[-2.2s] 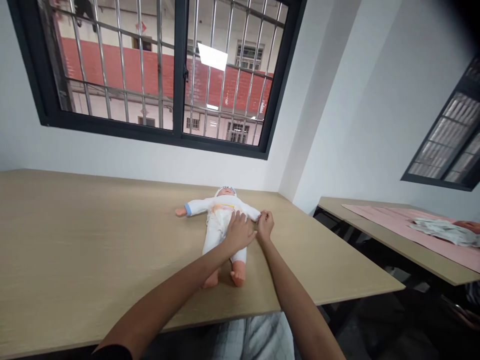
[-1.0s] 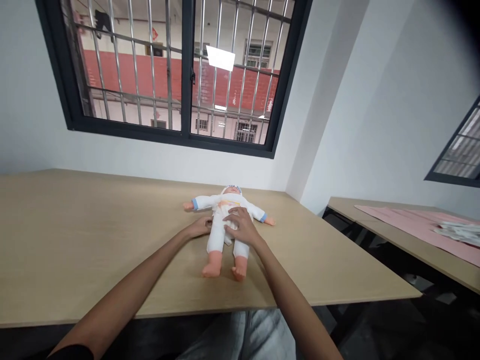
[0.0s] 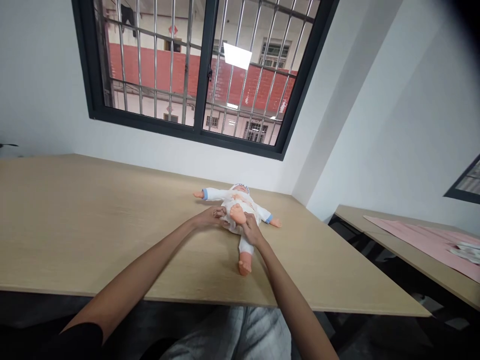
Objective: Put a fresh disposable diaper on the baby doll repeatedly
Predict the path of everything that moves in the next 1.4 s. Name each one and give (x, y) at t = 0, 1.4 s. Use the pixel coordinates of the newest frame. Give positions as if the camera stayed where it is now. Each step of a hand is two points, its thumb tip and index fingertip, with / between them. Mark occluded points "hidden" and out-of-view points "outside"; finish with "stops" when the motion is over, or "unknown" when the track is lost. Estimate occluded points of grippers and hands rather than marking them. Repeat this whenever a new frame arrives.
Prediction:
left hand: (227, 223)/(229, 216) (211, 196)/(212, 195)
right hand: (240, 220)/(239, 228) (244, 210)/(240, 222)

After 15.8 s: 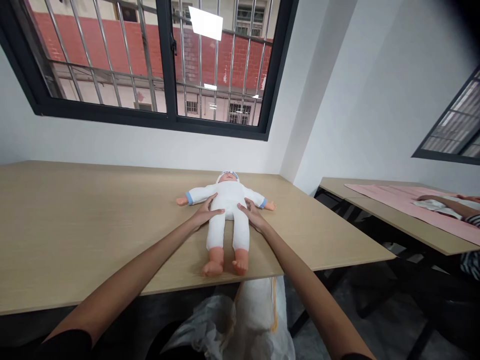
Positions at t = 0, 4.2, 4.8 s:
baby doll in white suit: (229, 201) hidden (217, 184)
white disposable diaper: hidden (294, 226) (227, 223)
right hand: (240, 205)/(244, 198) (277, 241)/(275, 231) (225, 226)/(223, 217)

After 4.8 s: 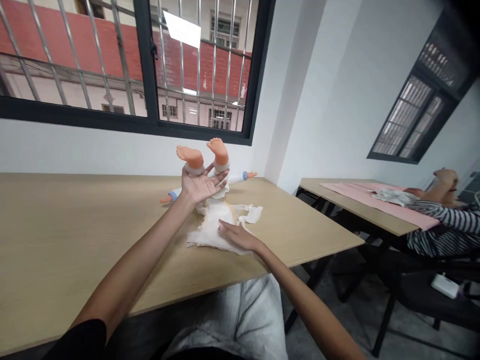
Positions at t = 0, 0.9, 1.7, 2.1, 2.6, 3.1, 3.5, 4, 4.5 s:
baby doll in white suit: (210, 187) (209, 188) (216, 193) (218, 201) stops
left hand: (192, 160)/(215, 159) (197, 161)/(220, 162) (208, 186)/(233, 193) (213, 211)/(235, 219) (215, 208)/(221, 212) (201, 204)/(198, 207) (208, 215)/(205, 209) (212, 220)/(209, 210) unknown
right hand: (220, 228)/(217, 220) (202, 214)/(201, 214) unknown

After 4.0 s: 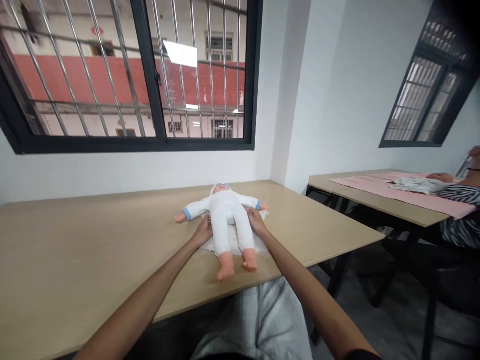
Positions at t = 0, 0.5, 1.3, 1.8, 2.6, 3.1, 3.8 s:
baby doll in white suit: (226, 208) (226, 208) (227, 206) (227, 208) (228, 199) (229, 199) (227, 205)

